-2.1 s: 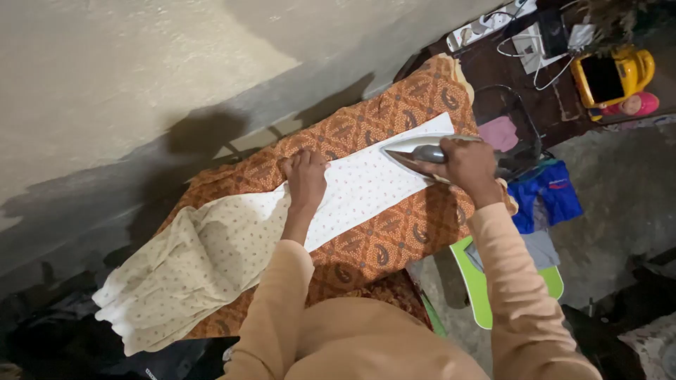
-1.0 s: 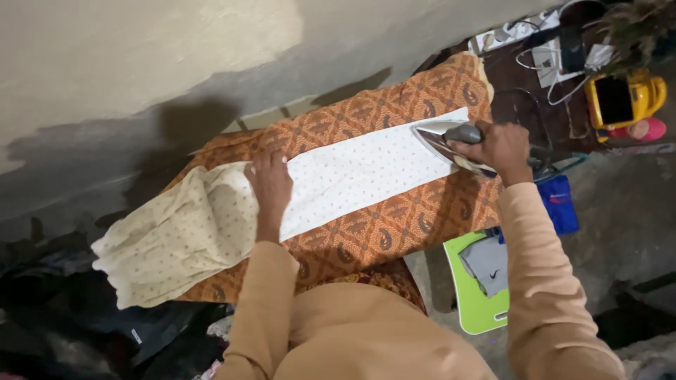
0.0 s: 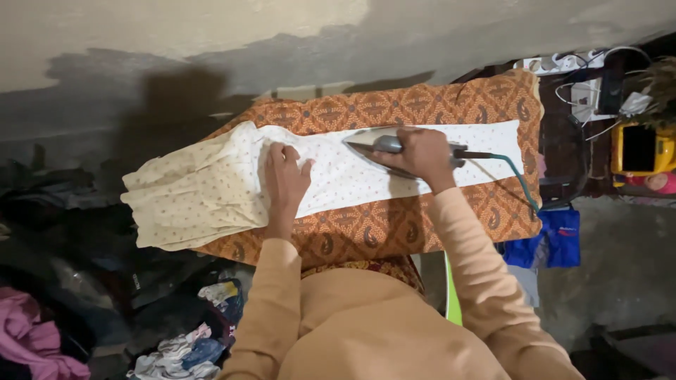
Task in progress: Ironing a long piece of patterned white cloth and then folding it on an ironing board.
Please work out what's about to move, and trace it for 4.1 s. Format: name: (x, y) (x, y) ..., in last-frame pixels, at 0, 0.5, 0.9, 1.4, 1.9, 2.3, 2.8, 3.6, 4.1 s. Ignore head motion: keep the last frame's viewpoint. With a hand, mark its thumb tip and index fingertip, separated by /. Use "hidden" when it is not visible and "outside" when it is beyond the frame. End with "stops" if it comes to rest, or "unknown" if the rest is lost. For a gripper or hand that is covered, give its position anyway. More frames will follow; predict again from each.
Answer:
grey electric iron: (396, 151) (421, 148) (504, 157) (398, 187) (487, 166) (410, 175) (381, 175) (339, 186) (390, 176)
white patterned cloth (trousers): (312, 174) (312, 174) (312, 174) (312, 174) (312, 174) (312, 174) (312, 174) (312, 174) (287, 169)
left hand: (311, 161)/(297, 157) (311, 170)/(300, 170) (314, 174)/(309, 174) (343, 219)/(340, 216) (360, 220)/(363, 219) (346, 214)/(346, 204) (324, 219)/(328, 213) (271, 216)/(250, 201) (169, 153)/(166, 121)
right hand: (374, 159)/(399, 147) (399, 157)/(420, 133) (485, 152)/(513, 140) (377, 196)/(402, 178) (477, 163)/(509, 161) (394, 175)/(420, 174) (364, 175)/(391, 169) (322, 193)/(348, 176) (376, 172)/(406, 166)

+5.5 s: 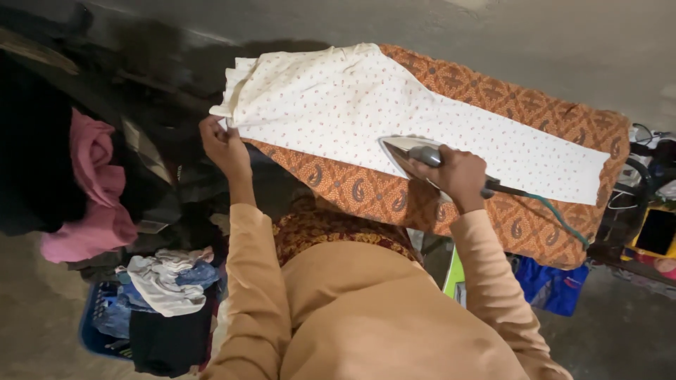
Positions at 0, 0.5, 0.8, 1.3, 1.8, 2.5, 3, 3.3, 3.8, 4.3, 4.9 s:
grey electric iron: (426, 163) (366, 148) (331, 141) (390, 163) (447, 141) (497, 149) (462, 111) (428, 91) (420, 92) (449, 123) (426, 117)
white patterned cloth (trousers): (396, 118) (395, 117) (396, 117) (401, 123) (401, 123) (410, 130) (409, 121) (407, 119) (399, 113) (404, 115) (407, 119)
left hand: (234, 126)/(222, 117) (237, 131)/(225, 117) (238, 128)/(229, 118) (324, 126)/(322, 115) (363, 141)/(355, 112) (370, 67)/(383, 65) (363, 46)/(370, 32) (357, 69)/(350, 53) (284, 60)/(286, 54) (300, 68)/(279, 57) (286, 98)/(254, 92)
right hand: (411, 163)/(436, 156) (349, 153)/(377, 143) (315, 148)/(344, 135) (372, 170)/(395, 163) (434, 145)/(462, 136) (485, 144)/(511, 144) (446, 108)/(472, 104) (412, 87)/(440, 78) (406, 87)/(431, 82) (440, 120)/(466, 119) (413, 111)/(443, 116)

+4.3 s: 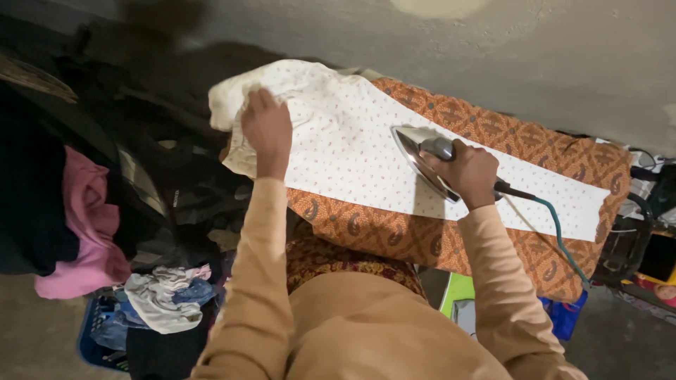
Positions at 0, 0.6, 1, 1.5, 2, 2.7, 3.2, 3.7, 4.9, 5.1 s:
grey electric iron: (433, 158) (409, 153) (436, 156) (378, 128) (328, 140) (306, 125) (296, 168) (344, 142) (436, 189) (496, 189)
white patterned cloth (trousers): (386, 153) (391, 156) (387, 155) (387, 158) (387, 155) (391, 156) (382, 152) (393, 146) (407, 164) (407, 164)
left hand: (286, 103)/(265, 92) (273, 130)/(240, 126) (248, 134)/(237, 137) (241, 143)/(237, 150) (240, 147)/(232, 148) (247, 153)/(236, 152) (232, 154)/(227, 154) (245, 160)/(235, 159) (382, 174)/(374, 149) (387, 183)/(384, 152)
right hand: (424, 155)/(451, 154) (396, 147)/(426, 152) (424, 149)/(450, 147) (362, 126)/(394, 129) (308, 140)/(340, 129) (288, 126)/(320, 119) (278, 179)/(306, 157) (330, 139)/(358, 132) (419, 191)/(448, 184) (485, 181)/(514, 192)

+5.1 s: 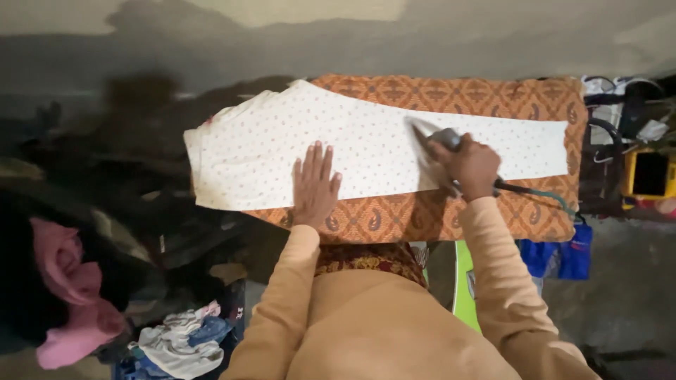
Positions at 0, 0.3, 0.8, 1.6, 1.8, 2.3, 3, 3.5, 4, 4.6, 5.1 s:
grey electric iron: (444, 151) (506, 158) (456, 158) (525, 153) (444, 146) (307, 132) (266, 178) (403, 135) (531, 156) (548, 167) (548, 167)
left hand: (340, 173)/(329, 145) (346, 175)/(335, 147) (413, 139)/(402, 110) (396, 149)/(383, 122) (335, 145)/(312, 125) (212, 170)/(178, 174) (207, 174)/(203, 176) (304, 146)/(293, 129) (398, 149)/(395, 122) (431, 145)/(423, 115) (388, 136)/(371, 107)
right hand: (430, 146)/(461, 149) (498, 142)/(526, 156) (441, 153)/(465, 153) (514, 144)/(539, 158) (430, 138)/(452, 147) (291, 127)/(320, 124) (251, 187)/(275, 165) (388, 125)/(416, 128) (527, 143)/(550, 159) (572, 259)/(574, 238) (582, 134)/(537, 97)

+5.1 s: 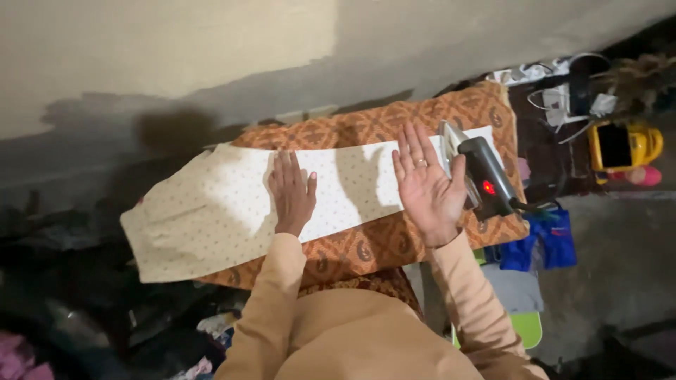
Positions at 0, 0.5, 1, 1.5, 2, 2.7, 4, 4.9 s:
grey electric iron: (477, 172) (477, 172) (469, 162) (461, 161) (458, 165) (500, 167) stops
left hand: (313, 172)/(290, 149) (320, 172)/(298, 146) (382, 186)/(376, 155) (390, 179)/(381, 149) (386, 180)/(379, 151) (384, 183)/(379, 152) (358, 182)/(345, 154) (139, 215)/(102, 218)
right hand: (467, 151)/(417, 122) (451, 146)/(400, 120) (464, 156)/(493, 141) (457, 150)/(478, 160) (450, 153)/(468, 159) (496, 152)/(521, 163) (427, 118)/(442, 108) (194, 160)/(201, 153)

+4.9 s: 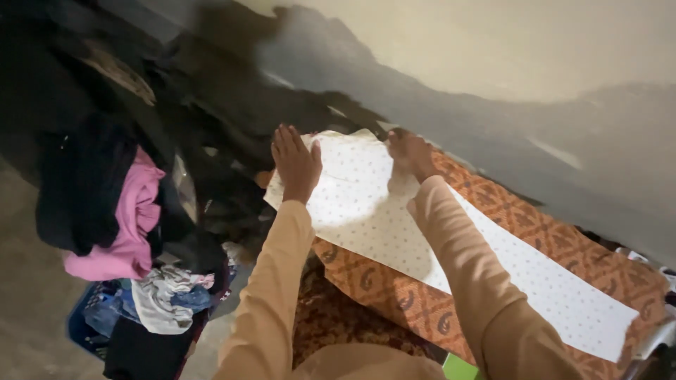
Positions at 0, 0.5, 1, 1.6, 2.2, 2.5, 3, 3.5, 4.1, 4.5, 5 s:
white patterned cloth (trousers): (428, 227) (443, 231) (441, 225) (428, 210) (440, 229) (433, 216) (429, 211) (429, 220) (429, 216) stops
left hand: (320, 142)/(294, 122) (323, 131)/(308, 133) (353, 127)/(321, 131) (317, 122)/(314, 108) (325, 146)/(311, 111) (330, 105)/(330, 97) (302, 101)/(306, 84) (274, 168)/(280, 162) (331, 153)/(333, 138) (312, 130)/(291, 118) (315, 126)/(290, 121)
right hand: (388, 134)/(390, 133) (415, 122)/(412, 118) (417, 119)/(406, 121) (431, 132)/(433, 135) (427, 159)/(432, 147) (477, 128)/(484, 125) (505, 189)/(507, 179) (476, 252)/(475, 248) (420, 172)/(420, 183) (419, 164)/(415, 171) (417, 157)/(416, 163)

